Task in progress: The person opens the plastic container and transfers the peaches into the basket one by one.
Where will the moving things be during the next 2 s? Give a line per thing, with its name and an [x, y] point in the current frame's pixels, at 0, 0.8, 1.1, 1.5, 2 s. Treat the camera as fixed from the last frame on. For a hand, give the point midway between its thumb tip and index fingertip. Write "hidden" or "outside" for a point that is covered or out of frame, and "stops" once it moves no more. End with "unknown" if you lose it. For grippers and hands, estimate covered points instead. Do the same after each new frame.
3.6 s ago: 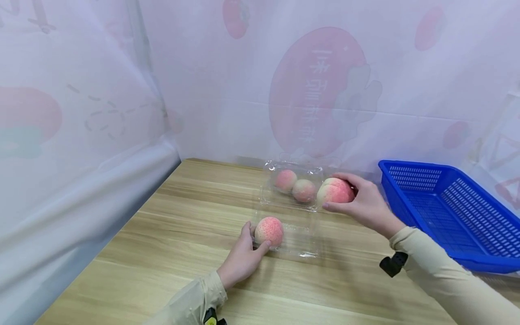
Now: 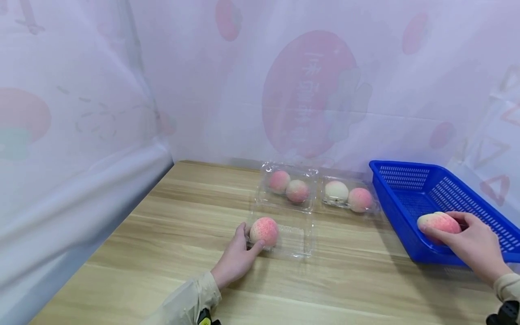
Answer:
pink and cream peach: [438, 227] [431, 235] [430, 236] [430, 236] hidden
right hand: [429, 221] [423, 225] [426, 220] [424, 207] [378, 200]

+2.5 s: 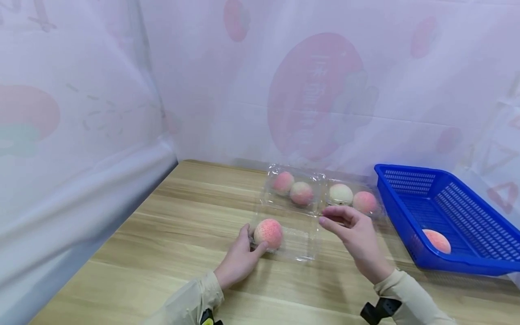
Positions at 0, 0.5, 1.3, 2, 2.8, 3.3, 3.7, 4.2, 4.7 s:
right hand: [314, 214] [284, 214] [269, 222] [263, 225] [256, 226] stops

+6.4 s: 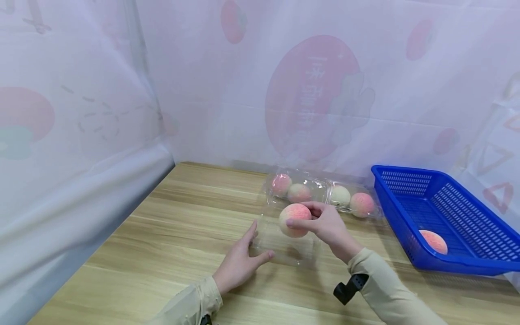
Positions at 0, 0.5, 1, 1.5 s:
pink and cream peach: [295, 220] [304, 221] [327, 213] [355, 212]
right hand: [284, 214] [293, 213] [317, 204] [347, 202]

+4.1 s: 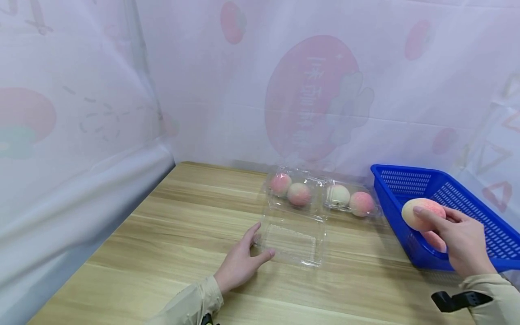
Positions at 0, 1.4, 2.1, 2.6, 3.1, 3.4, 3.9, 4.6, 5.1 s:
pink and cream peach: [423, 214] [441, 233] [442, 233] [439, 235] [447, 238] stops
right hand: [418, 207] [433, 220] [429, 219] [423, 221] [432, 218] [435, 219] [419, 219] [373, 220] [336, 232]

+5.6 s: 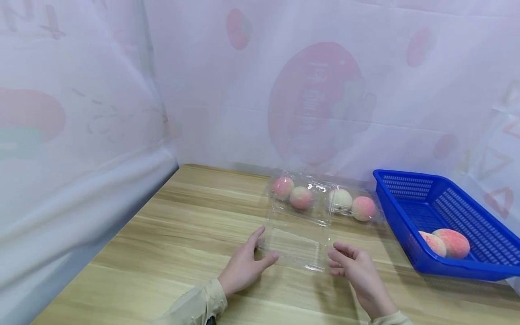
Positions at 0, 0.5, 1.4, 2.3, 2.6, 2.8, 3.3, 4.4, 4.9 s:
clear plastic clamshell container: [298, 228] [298, 230] [296, 231] [297, 232] [297, 231] [298, 231] [297, 222] [256, 195] [238, 184]
left hand: [263, 238] [260, 234] [256, 237] [256, 237] [256, 237] [256, 236] [255, 224] [217, 198] [198, 187]
right hand: [324, 248] [322, 253] [323, 252] [324, 252] [324, 251] [324, 250] [323, 237] [278, 209] [258, 198]

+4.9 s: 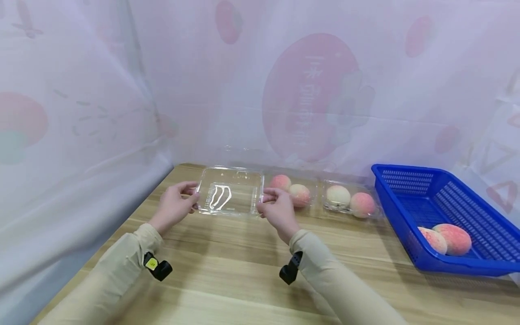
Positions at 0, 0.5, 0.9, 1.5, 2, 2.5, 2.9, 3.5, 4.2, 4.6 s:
clear plastic clamshell container: [232, 184] [218, 190] [208, 194] [208, 189] stops
left hand: [191, 189] [180, 189] [174, 192] [171, 183] [185, 173] [233, 179] [247, 184] [250, 183] [253, 187] [255, 188]
right hand: [253, 198] [236, 199] [229, 203] [251, 204] [273, 211] [292, 212] [299, 203] [303, 202] [300, 203] [298, 203]

